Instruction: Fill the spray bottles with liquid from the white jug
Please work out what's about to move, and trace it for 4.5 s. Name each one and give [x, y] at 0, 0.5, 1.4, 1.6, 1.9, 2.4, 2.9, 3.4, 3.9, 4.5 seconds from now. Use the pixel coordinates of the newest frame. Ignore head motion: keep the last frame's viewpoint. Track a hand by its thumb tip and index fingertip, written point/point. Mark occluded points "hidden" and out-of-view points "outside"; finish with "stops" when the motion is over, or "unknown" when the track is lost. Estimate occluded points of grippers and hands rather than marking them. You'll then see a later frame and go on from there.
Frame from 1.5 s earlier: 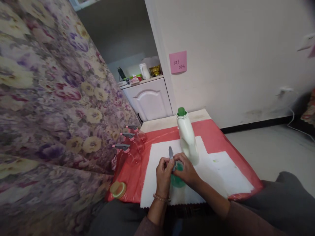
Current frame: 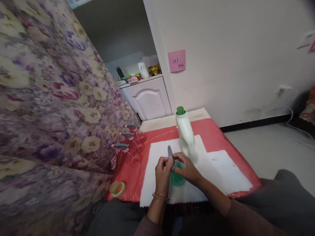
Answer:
green spray bottle with grey trigger: [177, 177] [177, 177] [177, 177] [176, 177] [176, 178] [175, 176] [176, 171] [177, 169] [190, 172] [190, 171]
left hand: [171, 159]/[171, 162] [172, 159]/[172, 163] [172, 158]/[172, 163] [164, 160]/[170, 161] [163, 166]/[166, 164] [164, 175]/[165, 174] [154, 174]/[156, 173] stops
right hand: [171, 168]/[171, 160] [171, 167]/[171, 163] [172, 167]/[171, 160] [173, 169]/[172, 161] [172, 167]/[174, 163] [171, 166]/[170, 164] [176, 177]/[178, 159] [175, 177]/[180, 159] [191, 182]/[191, 160] [188, 179]/[193, 161]

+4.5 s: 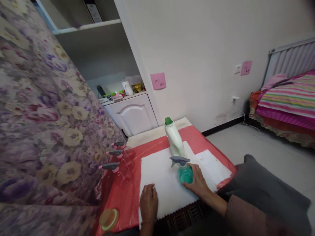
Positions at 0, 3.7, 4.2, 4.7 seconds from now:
green spray bottle with grey trigger: [186, 174] [189, 128] stops
right hand: [185, 183]/[186, 165] [188, 131]/[189, 124] [195, 131]/[194, 127] [198, 154]/[194, 155]

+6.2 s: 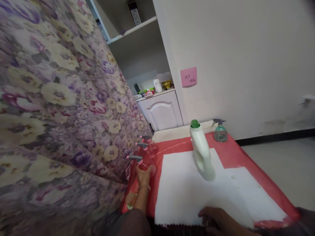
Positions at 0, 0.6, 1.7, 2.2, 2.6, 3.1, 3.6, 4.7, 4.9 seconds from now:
clear pink spray bottle body: [160, 174] [196, 192] [198, 193] [198, 195] [199, 195] [202, 194] [201, 192] [202, 194] [203, 196]
grey and pink spray head with tube: [154, 162] [190, 175] [192, 175] [191, 174] [192, 172] [194, 174] [192, 173] [195, 172] [196, 172]
right hand: [210, 232]/[199, 219] [206, 216]/[202, 181] [201, 209]/[197, 180] [203, 215]/[198, 181] [208, 217]/[199, 180] [208, 216]/[200, 181] [206, 211]/[202, 182] [209, 213]/[203, 179] [210, 214]/[202, 181]

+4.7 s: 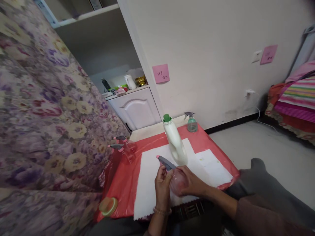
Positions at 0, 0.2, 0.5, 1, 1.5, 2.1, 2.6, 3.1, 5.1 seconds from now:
clear pink spray bottle body: [179, 182] [180, 184] [180, 183] [180, 182] [182, 183] [181, 186] [181, 187] [180, 188] [159, 178]
grey and pink spray head with tube: [167, 163] [167, 164] [161, 163] [151, 170] [143, 181] [145, 180] [141, 184] [142, 187] [139, 184]
left hand: [173, 170]/[170, 166] [173, 170]/[169, 168] [167, 168]/[165, 164] [158, 173]/[155, 164] [150, 187]/[149, 173] [140, 188]/[145, 185] [136, 192]/[141, 186] [135, 195]/[141, 187] [152, 190]/[150, 174]
right hand: [180, 196]/[175, 169] [181, 196]/[175, 171] [180, 197]/[176, 172] [179, 193]/[177, 169] [182, 193]/[179, 171] [182, 197]/[178, 174] [181, 196]/[177, 175] [181, 198]/[177, 175] [156, 188]/[159, 167]

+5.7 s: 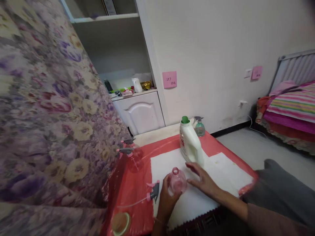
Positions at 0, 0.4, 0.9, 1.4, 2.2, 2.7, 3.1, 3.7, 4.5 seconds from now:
white jug with green spout: [190, 143] [190, 143] [190, 145] [190, 144] [195, 141] [212, 159] [222, 168] [222, 164] [218, 159]
left hand: [179, 191]/[170, 174] [178, 190]/[170, 176] [177, 186]/[169, 174] [177, 184]/[168, 173] unknown
right hand: [188, 179]/[186, 164] [198, 155]/[199, 150] [192, 152]/[195, 151] [192, 151]/[195, 153] [198, 137]/[204, 145] [208, 152]/[216, 155] [212, 163]/[214, 160] [208, 162]/[213, 156] [204, 159]/[211, 150]

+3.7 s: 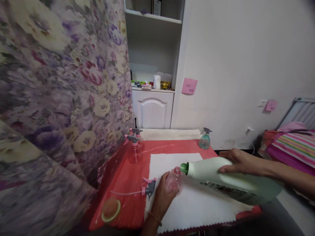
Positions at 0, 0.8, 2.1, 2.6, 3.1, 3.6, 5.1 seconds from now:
white jug with green spout: [229, 179] [226, 173] [226, 170] [225, 169] [225, 168] stops
right hand: [220, 170]/[224, 167] [217, 166]/[224, 160] [216, 165]/[221, 157] stops

